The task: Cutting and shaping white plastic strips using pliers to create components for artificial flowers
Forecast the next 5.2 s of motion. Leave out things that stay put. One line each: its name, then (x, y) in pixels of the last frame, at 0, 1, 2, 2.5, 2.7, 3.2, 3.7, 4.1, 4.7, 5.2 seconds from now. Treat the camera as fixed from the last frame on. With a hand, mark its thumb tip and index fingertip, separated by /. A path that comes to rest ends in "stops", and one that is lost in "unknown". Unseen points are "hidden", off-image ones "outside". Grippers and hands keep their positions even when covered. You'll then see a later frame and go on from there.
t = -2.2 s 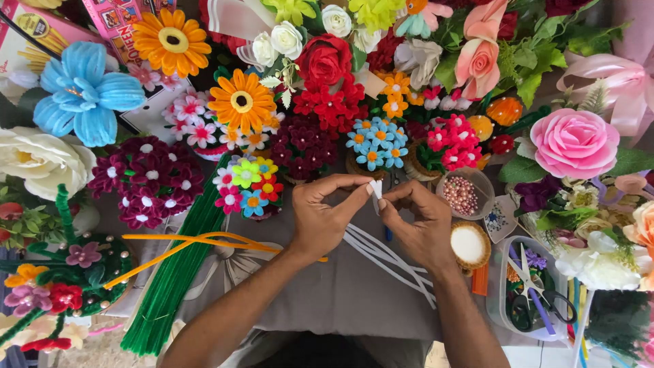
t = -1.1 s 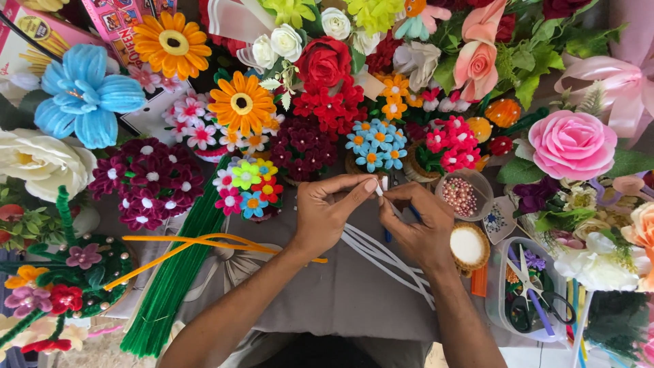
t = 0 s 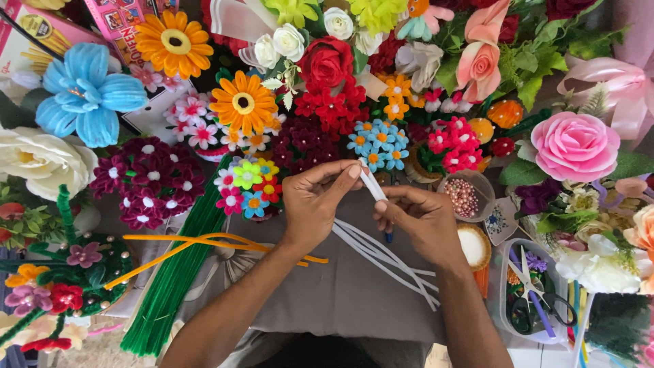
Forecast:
folded white pipe cleaner bundle: (372, 184) (370, 181) (361, 177) (357, 186) (365, 189) (362, 186) (365, 194) (355, 202) (347, 204) (347, 206)
blue-handled cutting pliers: (390, 229) (390, 229) (390, 229) (390, 229) (390, 229) (396, 202) (414, 211) (420, 198) (376, 227) (374, 227)
left hand: (360, 169)/(359, 161) (372, 171)/(373, 166) (352, 162)/(351, 153) (361, 175)/(362, 163) (372, 179)/(371, 165) (370, 191)/(377, 181) (365, 193)/(380, 193) (362, 192)/(376, 190) (350, 189)/(367, 194) (350, 192)/(365, 195)
right hand: (378, 204)/(375, 193) (378, 203)/(374, 190) (382, 203)/(379, 183) (388, 216)/(400, 208) (379, 226)/(418, 214) (384, 225)/(418, 219) (418, 239)/(432, 214) (435, 226)/(425, 200) (400, 240)/(372, 221) (398, 239)/(370, 224)

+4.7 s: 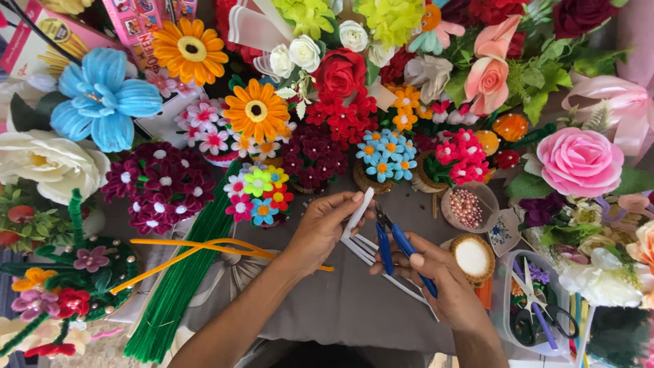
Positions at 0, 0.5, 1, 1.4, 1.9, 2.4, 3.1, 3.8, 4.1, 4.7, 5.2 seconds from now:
folded white pipe cleaner bundle: (358, 213) (357, 215) (359, 217) (360, 215) (359, 215) (354, 221) (368, 212) (372, 212) (373, 214) (373, 209) (373, 227)
blue-handled cutting pliers: (392, 238) (389, 237) (392, 233) (392, 236) (394, 236) (391, 238) (388, 244) (395, 245) (395, 246) (395, 248) (427, 222)
left hand: (361, 198)/(378, 203) (361, 201)/(375, 204) (364, 204)/(375, 213) (364, 204)/(374, 208) (365, 205)/(369, 212) (366, 206)/(372, 213) (367, 211)/(372, 218) (370, 213)/(376, 219) (371, 215)/(377, 218) (370, 208)/(375, 215) (384, 235)/(374, 256)
right hand: (410, 251)/(381, 231) (408, 249)/(379, 233) (413, 244)/(383, 230) (413, 246)/(383, 233) (415, 245)/(386, 231) (409, 247)/(384, 249) (410, 248)/(371, 250) (408, 236)/(380, 258) (406, 239)/(383, 264) (406, 244)/(383, 267) (393, 238)/(400, 222)

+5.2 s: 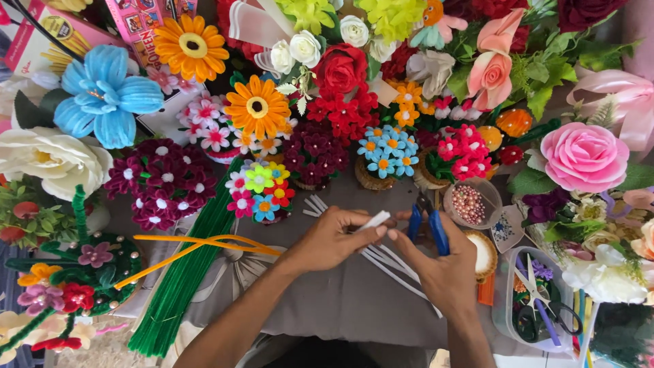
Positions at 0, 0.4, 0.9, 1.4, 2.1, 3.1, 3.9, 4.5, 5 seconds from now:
folded white pipe cleaner bundle: (374, 222) (377, 225) (377, 208) (356, 202) (362, 194) (364, 199) (363, 200) (362, 199) (361, 211)
blue-handled cutting pliers: (426, 217) (423, 210) (438, 214) (398, 229) (389, 223) (395, 226) (394, 227) (393, 228) (420, 230)
left hand: (385, 230)/(375, 251) (383, 232)/(390, 242) (372, 209)/(381, 196) (356, 196)/(373, 204) (363, 199)/(373, 210) (367, 204)/(377, 200) (368, 207)/(378, 203) (365, 204)/(375, 203) (376, 211)/(382, 209)
right hand: (393, 233)/(401, 217) (394, 222)/(400, 213) (404, 223)/(412, 215) (399, 233)/(380, 243) (393, 224)/(372, 244) (396, 224)/(382, 249) (395, 224)/(380, 251) (396, 225)/(382, 250) (414, 233)/(411, 251)

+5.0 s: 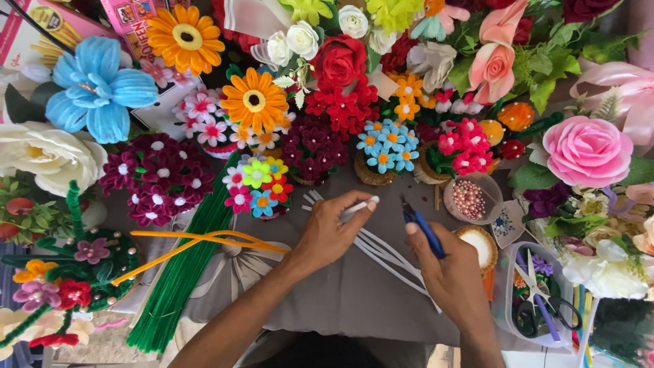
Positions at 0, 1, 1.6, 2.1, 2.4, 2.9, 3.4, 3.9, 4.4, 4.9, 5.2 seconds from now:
folded white pipe cleaner bundle: (359, 206) (376, 211) (403, 209) (389, 203) stops
blue-handled cutting pliers: (418, 226) (423, 203) (446, 224) (375, 271) (344, 273) (348, 278) stops
long white pipe cleaner: hidden hidden hidden hidden hidden hidden hidden (384, 231) (381, 257) (430, 236) (435, 208)
left hand: (373, 206)/(380, 204) (374, 215)/(380, 221) (383, 209)/(397, 197) (323, 232)/(326, 218) (305, 257)/(305, 249) (304, 260)/(304, 249) (327, 260)/(328, 250) (340, 257)/(340, 248) (362, 200)/(375, 200) (361, 152)/(372, 147) (351, 144)/(363, 148)
right hand: (412, 229)/(409, 247) (401, 207)/(402, 208) (427, 227)/(426, 220) (374, 289)/(379, 259) (335, 284)/(349, 254) (367, 246)/(374, 224) (371, 237)/(375, 230) (377, 236)/(380, 230) (379, 255)/(374, 246) (463, 250)/(438, 250) (471, 218)/(452, 209)

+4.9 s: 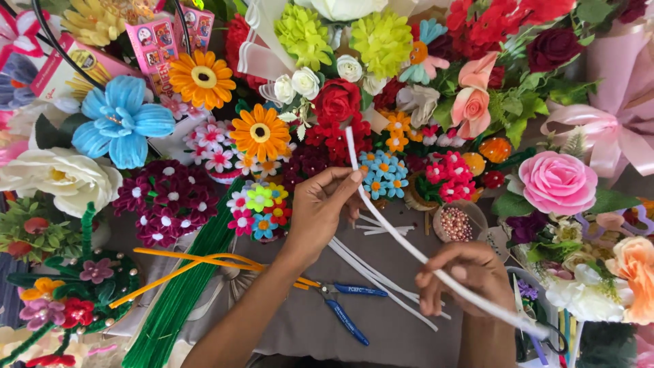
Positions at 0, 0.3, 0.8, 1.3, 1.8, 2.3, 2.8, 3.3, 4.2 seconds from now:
long white pipe cleaner: (421, 258) (425, 231) (388, 236) (422, 215) (362, 329) (347, 322) (312, 314) (322, 322) (332, 310)
left hand: (358, 180)/(368, 175) (350, 172)/(360, 176) (351, 174)/(360, 171) (368, 214)/(372, 212) (275, 234)/(361, 300) (350, 282)/(360, 277) (332, 261)/(346, 265) (347, 259)/(354, 258) (373, 246)/(370, 255)
right hand: (451, 271)/(428, 271) (457, 241)/(440, 232) (410, 216)/(404, 209) (489, 211)/(471, 209) (407, 282)/(399, 297) (344, 300)/(344, 313) (405, 244)/(401, 241) (377, 273)/(375, 270) (379, 248)/(380, 232)

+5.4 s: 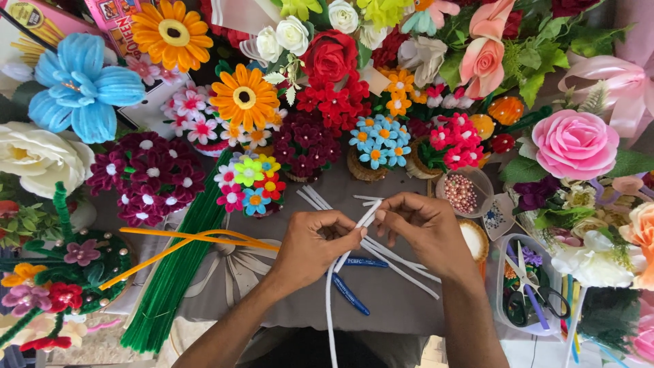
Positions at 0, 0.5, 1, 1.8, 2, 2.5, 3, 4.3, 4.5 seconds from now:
long white pipe cleaner: (329, 286) (322, 287) (320, 287) (322, 287) (326, 284) (305, 276) (298, 263) stops
short white pipe cleaner piece: (359, 234) (352, 240) (353, 241) (353, 244) (363, 224) (373, 209) (378, 198) stops
left hand: (365, 232)/(362, 236) (358, 234)/(357, 239) (364, 237)/(360, 240) (365, 232)/(363, 237) (365, 221)/(366, 228) (366, 220)/(367, 220) (367, 211)/(369, 206) (369, 218)/(372, 212) (368, 218)/(373, 212)
right hand: (378, 216)/(374, 216) (374, 219)/(371, 219) (375, 218)/(371, 220) (368, 222)/(365, 221) (373, 216)/(372, 217) (381, 204)/(378, 204) (386, 193)/(384, 191) (376, 200)/(372, 201) (376, 200)/(371, 200)

